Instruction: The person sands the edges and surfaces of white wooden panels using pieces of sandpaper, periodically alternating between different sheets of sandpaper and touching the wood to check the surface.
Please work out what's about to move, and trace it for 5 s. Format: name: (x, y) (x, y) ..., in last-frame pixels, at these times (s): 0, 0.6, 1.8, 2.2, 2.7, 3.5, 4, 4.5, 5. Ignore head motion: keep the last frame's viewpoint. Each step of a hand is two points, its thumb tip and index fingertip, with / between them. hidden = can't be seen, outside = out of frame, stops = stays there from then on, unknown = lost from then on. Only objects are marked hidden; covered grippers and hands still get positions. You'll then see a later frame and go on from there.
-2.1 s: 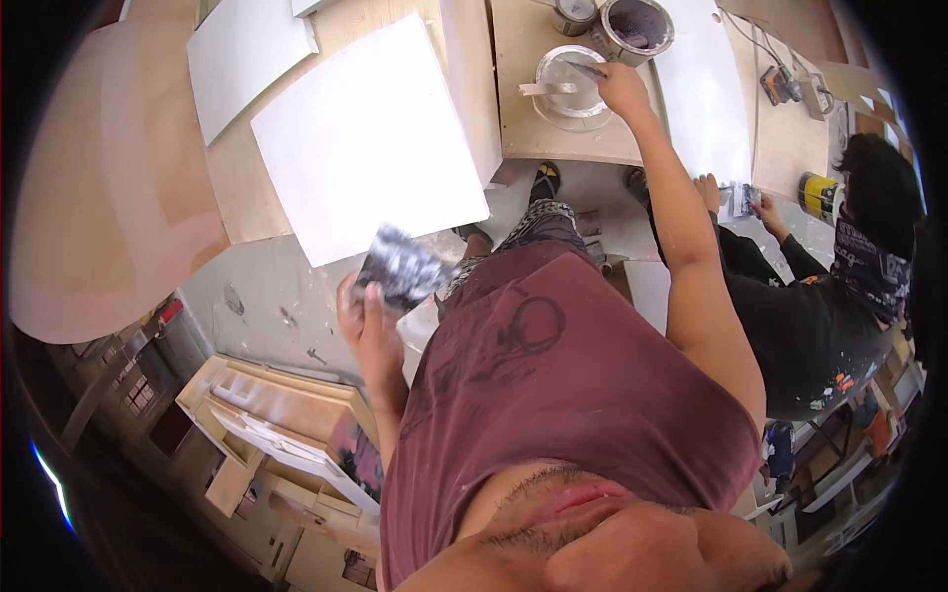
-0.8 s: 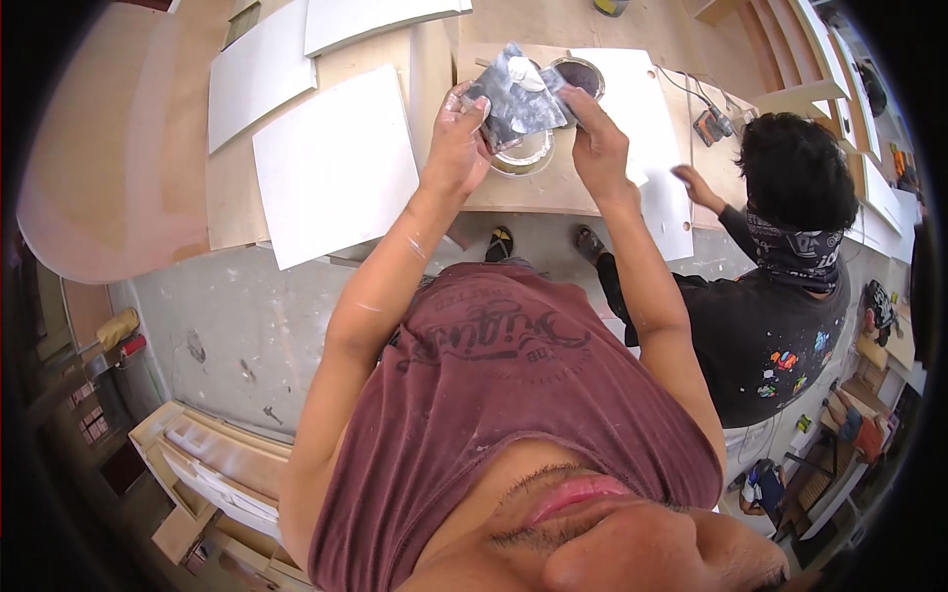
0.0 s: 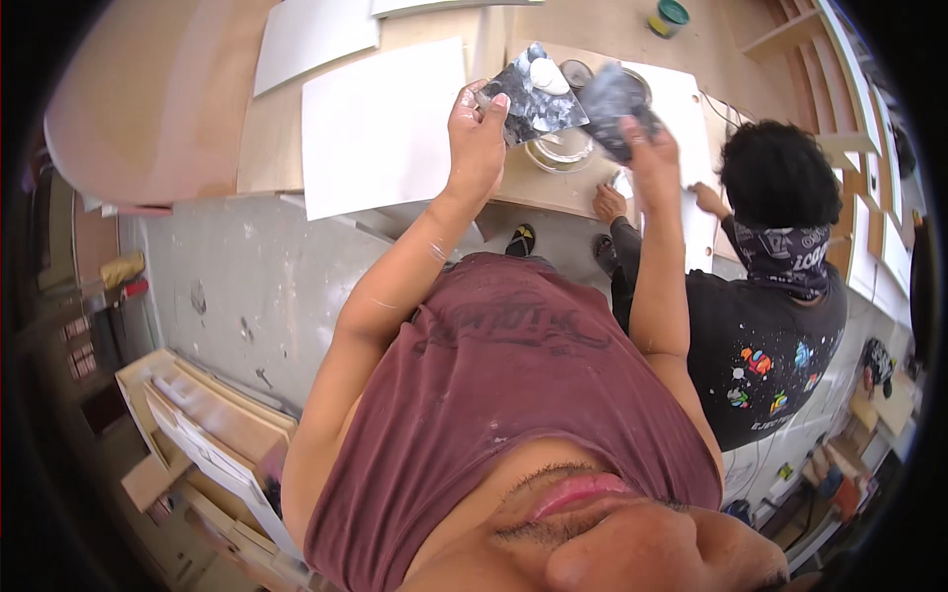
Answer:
dark metal scraper blade with white putty blob: (533, 98) (388, 125) (298, 231) (297, 231) (299, 225) (292, 235) stops
gray metal scraper blade: (618, 110) (458, 121) hidden (351, 153) (354, 135) (359, 109) (360, 98) (357, 123) (355, 148)
left hand: (504, 96)/(499, 81) (366, 136)/(366, 123) (274, 243)/(280, 227) (273, 243)/(282, 228) (273, 234)/(282, 219) (268, 247)/(276, 233) unknown
right hand: (622, 118)/(622, 105) (454, 118)/(472, 92) (377, 42)/(367, 43) (372, 155)/(345, 149) (382, 31)/(374, 29) (377, 113)/(360, 106) (373, 107)/(351, 94) (371, 43)/(362, 46) (373, 49)/(363, 48)

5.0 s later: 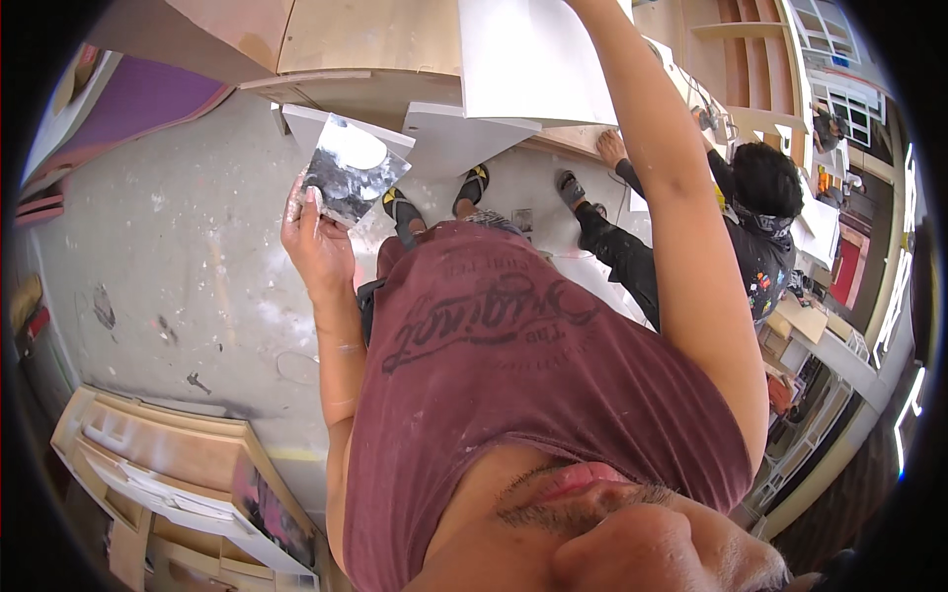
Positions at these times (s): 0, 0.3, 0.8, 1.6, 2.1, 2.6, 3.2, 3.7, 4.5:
dark metal scraper blade with white putty blob: (354, 169) (356, 163) (360, 161) (354, 168) (482, 200) (451, 121) (447, 158) (437, 115) (474, 53)
gray metal scraper blade: (516, 66) (506, 82) hidden hidden (515, 10) outside (511, 76) (618, 93) (605, 75)
large white wooden panel: (533, 52) (533, 52) (533, 52) (536, 59) (537, 85) (532, 60) (536, 47) (556, 60) (556, 60)
left hand: (309, 190)/(312, 167) (309, 184)/(314, 160) (310, 181)/(317, 156) (306, 189)/(312, 164) (448, 177)/(464, 163) (407, 116)/(420, 95) (408, 148)/(421, 130) (390, 115)/(401, 99) (414, 54)/(418, 45)
right hand: outside (542, 90)/(497, 73) outside outside (546, 18)/outside (580, 7)/outside (540, 91)/(500, 67) (613, 106)/(609, 76) (634, 78)/(629, 60)

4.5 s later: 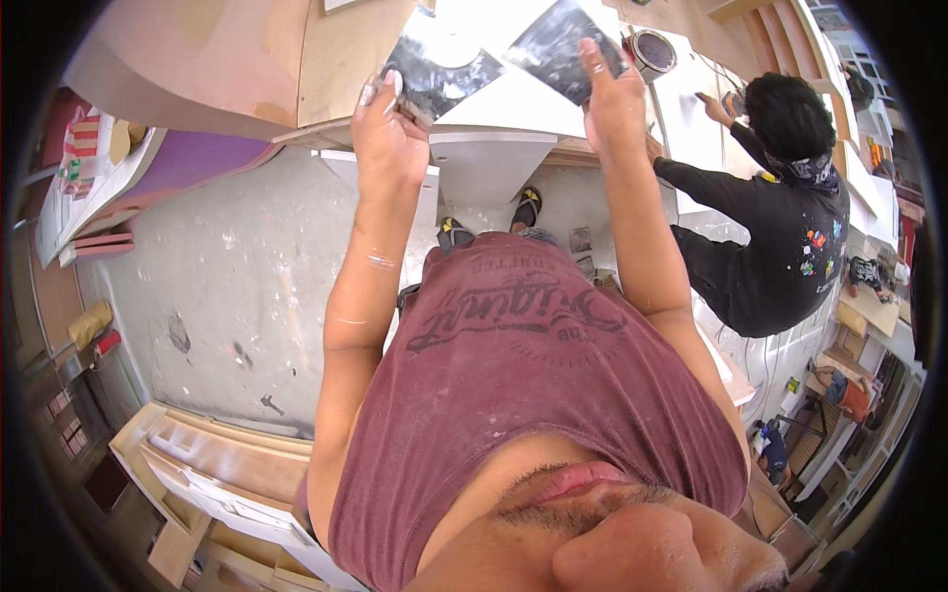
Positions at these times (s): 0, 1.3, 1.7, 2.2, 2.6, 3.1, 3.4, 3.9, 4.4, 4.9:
dark metal scraper blade with white putty blob: (440, 64) (506, 82) (527, 103) (537, 178) (534, 173) (526, 167) (523, 167) (518, 170) (519, 168) (515, 160)
gray metal scraper blade: (563, 50) (636, 94) (578, 117) (572, 72) (567, 45) hidden hidden hidden hidden (548, 102)
left hand: (391, 76)/(394, 68) (458, 92)/(459, 78) (500, 113)/(502, 90) (499, 157)/(511, 150) (495, 146)/(511, 142) (488, 145)/(502, 138) (481, 147)/(496, 138) (478, 147)/(493, 139) (479, 144)/(495, 134) (476, 141)/(489, 131)
right hand: (583, 43)/(584, 32) (640, 89)/(638, 73) (582, 111)/(586, 83) (605, 13)/(594, 6) (577, 55)/(567, 40) (602, 2)/outside outside outside outside (571, 112)/(540, 96)

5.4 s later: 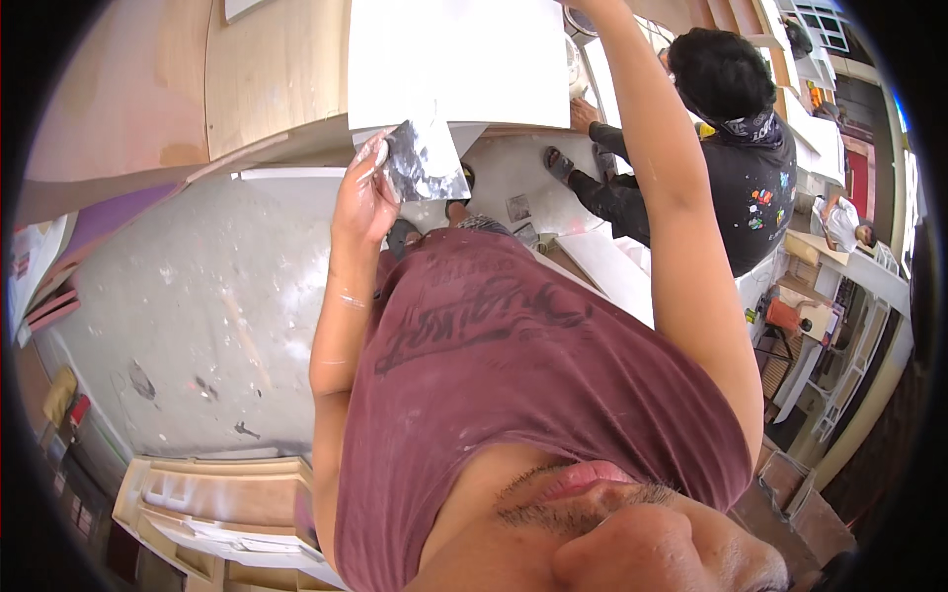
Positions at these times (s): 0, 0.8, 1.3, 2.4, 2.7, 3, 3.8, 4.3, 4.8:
dark metal scraper blade with white putty blob: (427, 160) (373, 157) (373, 146) (409, 153) (409, 151) (408, 149) (484, 119) (429, 116) (448, 101)
gray metal scraper blade: hidden hidden hidden hidden (497, 97) (550, 117) (544, 115) (597, 76) (508, 103)
left hand: (383, 142)/(397, 129) (346, 144)/(364, 124) (349, 133)/(369, 117) (367, 148)/(380, 128) (365, 145)/(381, 124) (366, 149)/(376, 133) (446, 118)/(444, 101) (385, 125)/(387, 108) (425, 124)/(424, 98)
right hand: outside (468, 40)/(462, 41) (489, 143)/(480, 136) outside (527, 109)/(491, 90) (572, 129)/(542, 106) (540, 130)/(534, 95) (600, 75)/(600, 58) (510, 94)/(507, 69)

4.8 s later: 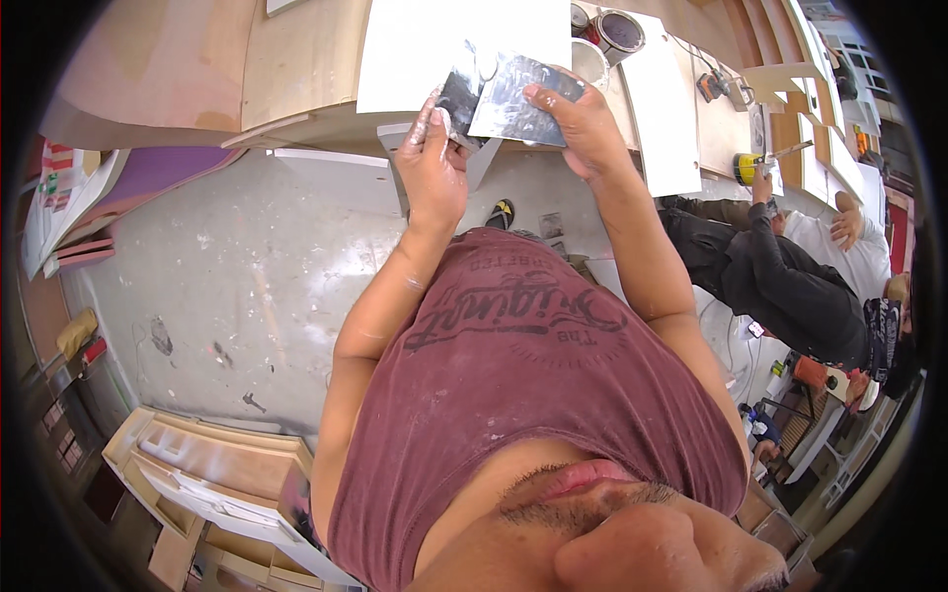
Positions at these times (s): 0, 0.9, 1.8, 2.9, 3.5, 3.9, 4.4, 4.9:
dark metal scraper blade with white putty blob: (464, 92) (469, 142) (465, 142) (469, 140) (468, 140) (468, 141) (467, 139) (460, 142)
gray metal scraper blade: (526, 101) outside hidden (574, 18) (563, 18) (556, 18) (560, 146) hidden
left hand: (437, 110)/(442, 87) (421, 136)/(438, 121) (419, 136)/(439, 120) (422, 134)/(438, 120) (424, 132)/(439, 120) (423, 134)/(441, 119) (425, 131)/(439, 119) (421, 138)/(436, 124)
right hand: (526, 91)/(530, 69) (549, 0)/outside outside (597, 40)/(566, 17) outside (566, 12)/(545, 4) (600, 151)/(559, 129) outside

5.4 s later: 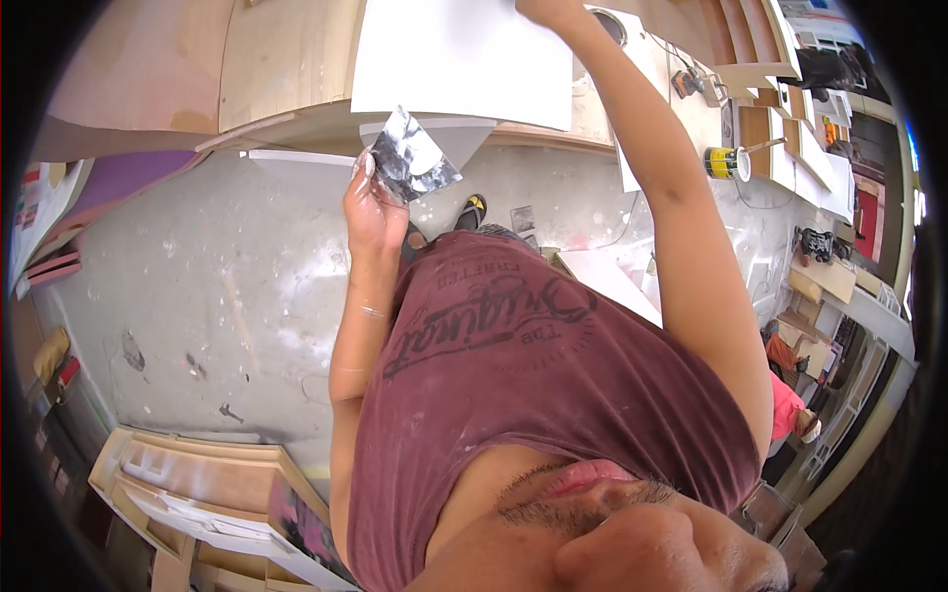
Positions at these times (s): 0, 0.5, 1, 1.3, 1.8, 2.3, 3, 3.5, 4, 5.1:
dark metal scraper blade with white putty blob: (412, 157) (413, 156) (414, 155) (413, 155) (407, 156) (404, 162) (413, 155) (409, 152) (481, 147) (477, 189)
gray metal scraper blade: hidden hidden (477, 119) (492, 81) (511, 32) (561, 27) (543, 85) (529, 130) (566, 135) (534, 119)
right hand: outside outside (503, 133)/(470, 110) outside (526, 45)/(513, 37) (574, 45)/(557, 24) outside (555, 144)/(519, 126) (575, 145)/(572, 115) (544, 109)/(536, 88)

